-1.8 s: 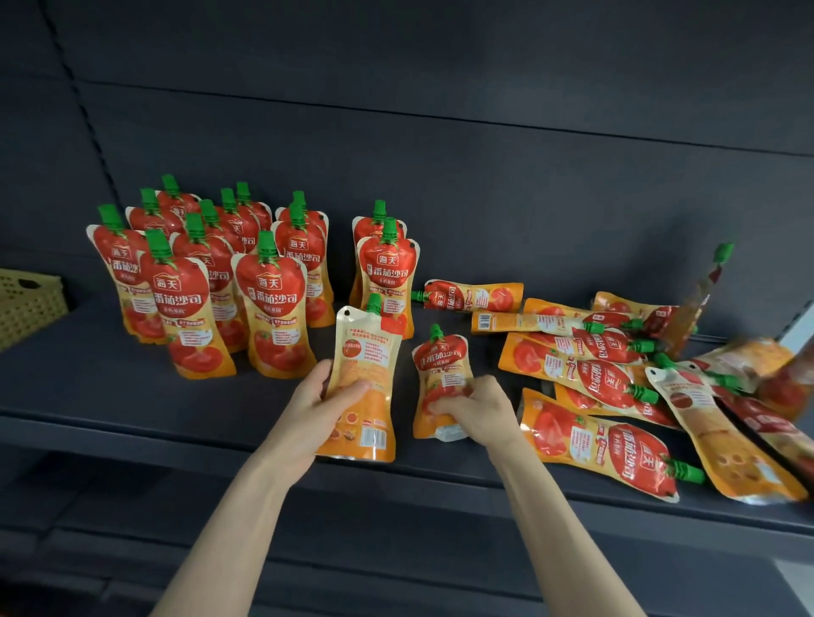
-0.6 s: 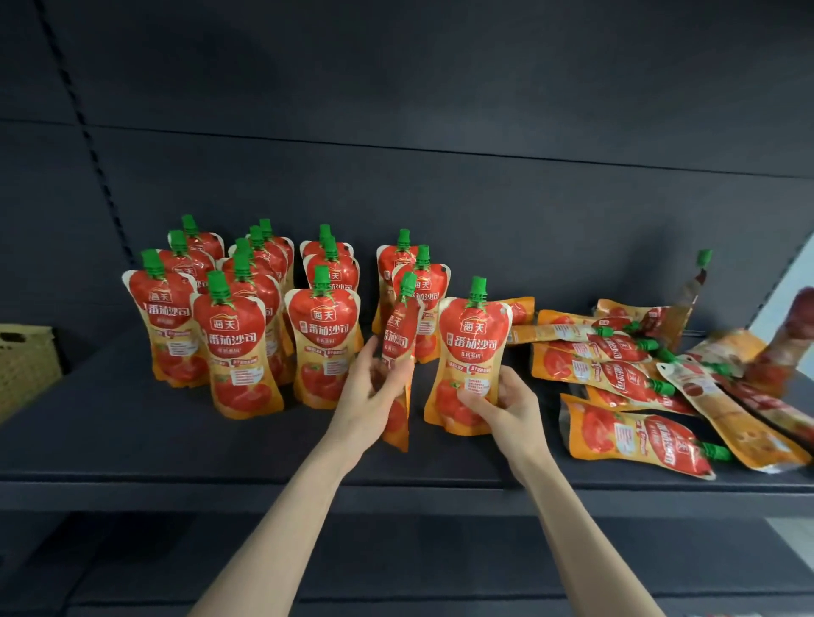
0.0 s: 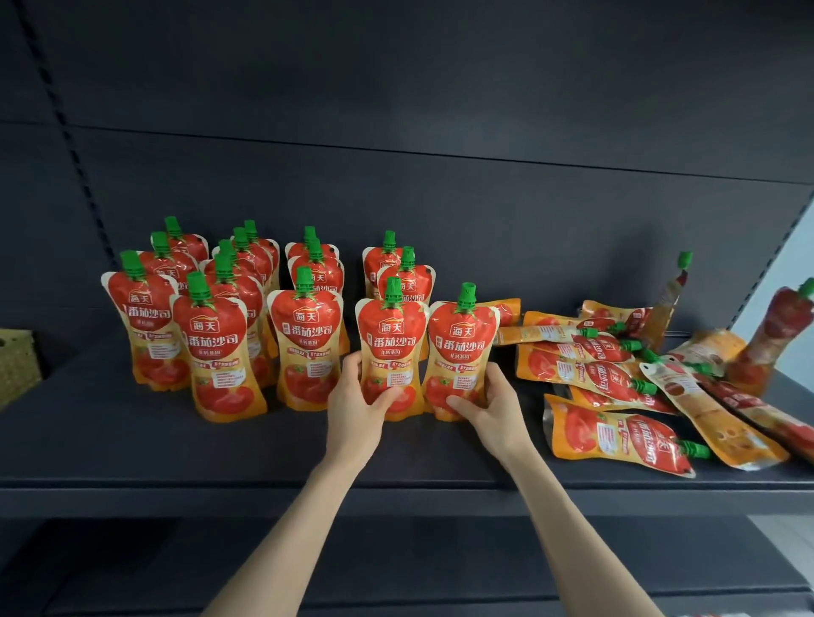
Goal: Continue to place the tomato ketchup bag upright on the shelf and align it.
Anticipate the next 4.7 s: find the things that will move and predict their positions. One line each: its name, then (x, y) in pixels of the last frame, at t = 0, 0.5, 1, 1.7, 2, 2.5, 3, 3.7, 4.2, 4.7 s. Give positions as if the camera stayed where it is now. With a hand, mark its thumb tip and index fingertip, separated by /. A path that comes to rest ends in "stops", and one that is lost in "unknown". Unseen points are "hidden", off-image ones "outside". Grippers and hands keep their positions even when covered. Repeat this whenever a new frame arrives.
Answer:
red ketchup pouch with green cap: (458, 356) (454, 339) stops
red ketchup pouch with green cap: (504, 310) (504, 310) (504, 310) (504, 310) (504, 310) (504, 310) (488, 306) (477, 309) (482, 294) (518, 283)
red ketchup pouch with green cap: (560, 321) (560, 321) (560, 321) (560, 321) (560, 321) (560, 321) (557, 320) (563, 310) (572, 316) (572, 290)
left hand: (404, 382)/(374, 353) (400, 370)/(370, 340) (397, 371)/(370, 339) (395, 386)/(373, 356) (475, 385)/(476, 372) (535, 315)/(525, 307) (501, 302)/(458, 300) (482, 294)/(447, 315) (496, 282)/(443, 292) (532, 288)/(492, 269)
right hand: (446, 394)/(462, 367) (445, 372)/(461, 352) (447, 373)/(459, 352) (477, 374)/(487, 356) (552, 363)/(547, 361) (580, 313)/(578, 308) (564, 314)/(565, 308) (566, 298)/(571, 305) (585, 309)/(582, 308) (566, 270)/(566, 269)

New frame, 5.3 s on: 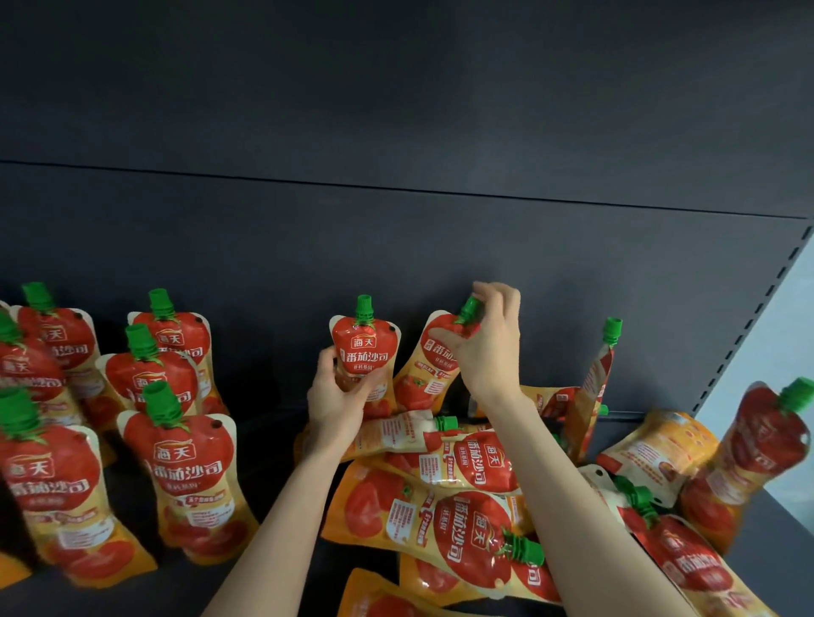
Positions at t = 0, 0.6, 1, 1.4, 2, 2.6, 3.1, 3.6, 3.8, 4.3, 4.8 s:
red ketchup pouch with green cap: (364, 361) (354, 361) (349, 359) stops
red ketchup pouch with green cap: (435, 357) (408, 359) (431, 363) stops
red ketchup pouch with green cap: (385, 433) (385, 433) (385, 433) (385, 433) (385, 433) (378, 433) (380, 417) (346, 490) (209, 606) outside outside
red ketchup pouch with green cap: (455, 461) (455, 461) (455, 461) (455, 461) (455, 461) (449, 461) (442, 433) (470, 501) outside outside outside
left hand: (386, 365)/(350, 344) (370, 369)/(333, 344) (362, 366)/(328, 341) (360, 367)/(326, 340) (358, 391)/(319, 368) (402, 449)/(361, 414) (387, 419)/(384, 401) (321, 456)/(341, 431) (148, 583)/(191, 523) outside outside
right hand: (438, 326)/(466, 284) (405, 357)/(447, 302) (435, 367)/(457, 339) (437, 363)/(451, 350) (448, 376)/(466, 354) (466, 460)/(492, 423) (471, 406)/(510, 356) (478, 387)/(493, 371) (373, 476)/(385, 447) outside/(22, 515) outside/(58, 566)

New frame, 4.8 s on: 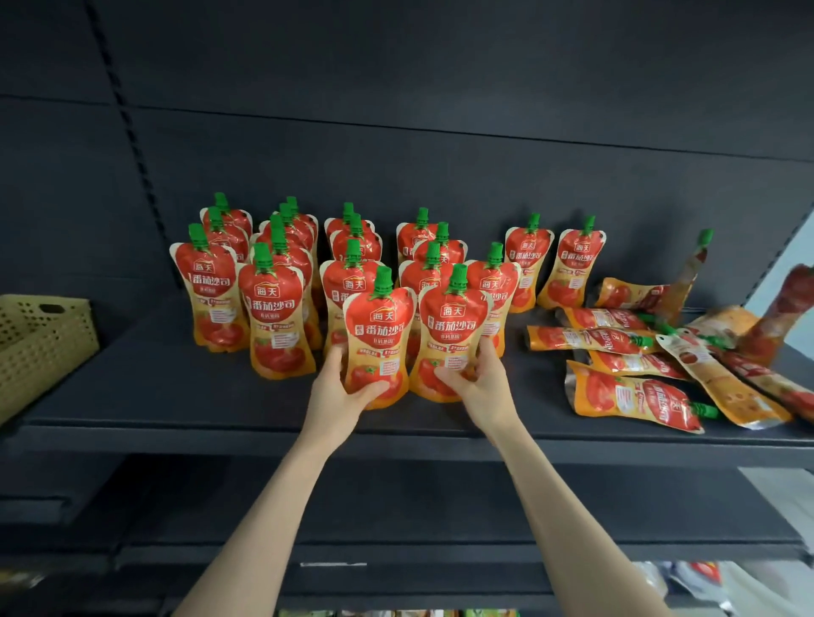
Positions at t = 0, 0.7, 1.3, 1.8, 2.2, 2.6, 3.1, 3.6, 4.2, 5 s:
red ketchup pouch with green cap: (378, 343) (371, 336) (470, 340) stops
red ketchup pouch with green cap: (582, 338) (582, 338) (582, 338) (582, 338) (599, 342) (564, 334) (562, 317) (565, 300) (554, 287) (542, 287)
red ketchup pouch with green cap: (603, 319) (603, 319) (603, 319) (603, 319) (603, 319) (602, 314) (599, 322) (605, 301) (602, 282) (580, 285)
left hand: (389, 379)/(365, 340) (377, 371)/(354, 334) (420, 398)/(414, 377) (628, 392)/(629, 382) (614, 329)/(588, 316) (597, 330)/(568, 318) (594, 309)/(555, 305) (583, 289)/(554, 280) (566, 281)/(541, 273) (545, 299)/(528, 280)
right hand: (436, 364)/(456, 329) (433, 364)/(450, 339) (520, 374)/(517, 363) (695, 383)/(685, 381) (665, 311)/(655, 311) (612, 310)/(615, 310) (603, 319)/(608, 312) (620, 292)/(616, 270) (596, 251)/(604, 228) (580, 289)/(583, 273)

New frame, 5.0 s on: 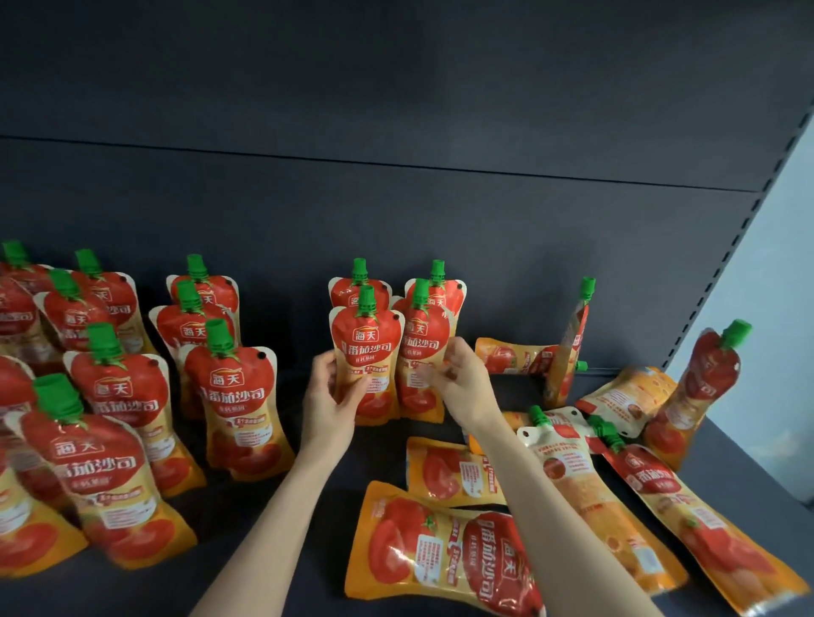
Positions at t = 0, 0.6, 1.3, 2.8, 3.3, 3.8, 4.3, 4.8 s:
red ketchup pouch with green cap: (366, 360) (362, 355) (360, 354) (361, 325) stops
red ketchup pouch with green cap: (422, 356) (428, 354) (429, 353) (429, 324) stops
red ketchup pouch with green cap: (443, 553) (443, 553) (443, 553) (415, 551) (356, 416) (356, 389) (354, 390) (349, 388)
red ketchup pouch with green cap: (600, 502) (600, 502) (600, 502) (533, 497) (461, 391) (435, 384) (434, 389) (430, 388)
left hand: (370, 377)/(347, 351) (370, 382)/(341, 351) (370, 385)/(325, 351) (446, 561)/(394, 528) (367, 423)/(349, 407) (363, 402)/(341, 378) (357, 411)/(328, 377) (351, 409)/(320, 371)
right hand: (418, 363)/(425, 340) (420, 362)/(440, 339) (428, 371)/(454, 342) (538, 489)/(528, 471) (449, 401)/(450, 383) (422, 402)/(429, 375) (423, 405)/(438, 374) (422, 406)/(438, 379)

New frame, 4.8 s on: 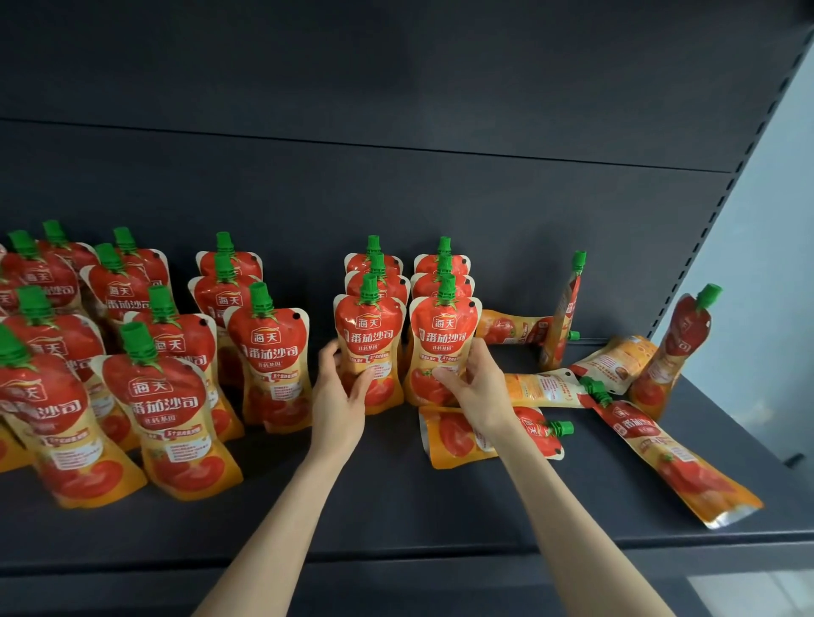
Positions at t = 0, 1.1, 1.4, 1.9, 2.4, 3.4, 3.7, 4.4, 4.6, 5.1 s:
red ketchup pouch with green cap: (515, 328) (515, 328) (515, 328) (515, 330) (525, 319) (512, 305) stops
red ketchup pouch with green cap: (562, 318) (562, 318) (562, 318) (562, 313) (583, 315) (560, 306) stops
left hand: (371, 368)/(342, 335) (488, 384)/(486, 366) (534, 335)/(528, 322) (515, 320)/(500, 301) (507, 308)/(505, 307) (515, 308)/(494, 294) (509, 311)/(484, 291) (507, 313)/(482, 293) (514, 321)/(479, 299) (559, 387)/(531, 353)
right hand: (435, 364)/(448, 341) (560, 363)/(555, 357) (573, 319)/(583, 310) (555, 307)/(568, 292) (567, 303)/(592, 299) (556, 297)/(570, 290) (550, 311)/(566, 296) (555, 313)/(569, 298) (564, 313)/(579, 294) (653, 361)/(660, 360)

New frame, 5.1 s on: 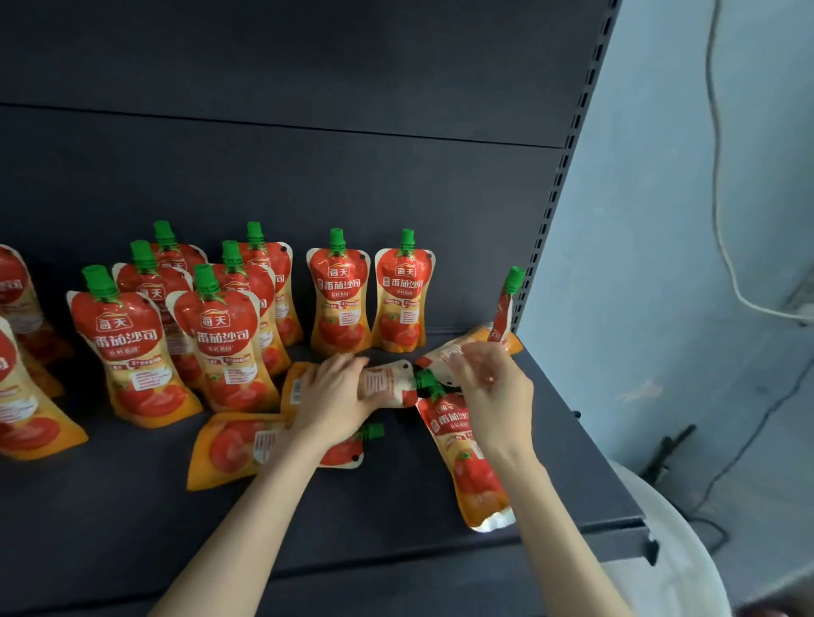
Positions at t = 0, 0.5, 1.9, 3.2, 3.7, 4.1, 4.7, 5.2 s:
red ketchup pouch with green cap: (366, 384) (360, 389) (134, 479) (16, 439) (12, 445) (2, 446) outside outside
red ketchup pouch with green cap: (501, 318) (493, 344) (175, 448) (121, 444) (119, 446) stops
left hand: (385, 384)/(365, 349) (390, 388)/(361, 356) (90, 431)/(110, 417) (15, 482)/(7, 428) (14, 496)/outside (11, 500)/outside (86, 577)/(81, 542) (349, 459)/(330, 426)
right hand: (453, 353)/(455, 353) (473, 356)/(493, 348) (171, 456)/(163, 442) (108, 479)/(147, 430) (122, 487)/(135, 453) (114, 489)/(139, 453) (234, 495)/(238, 480) (443, 435)/(455, 408)

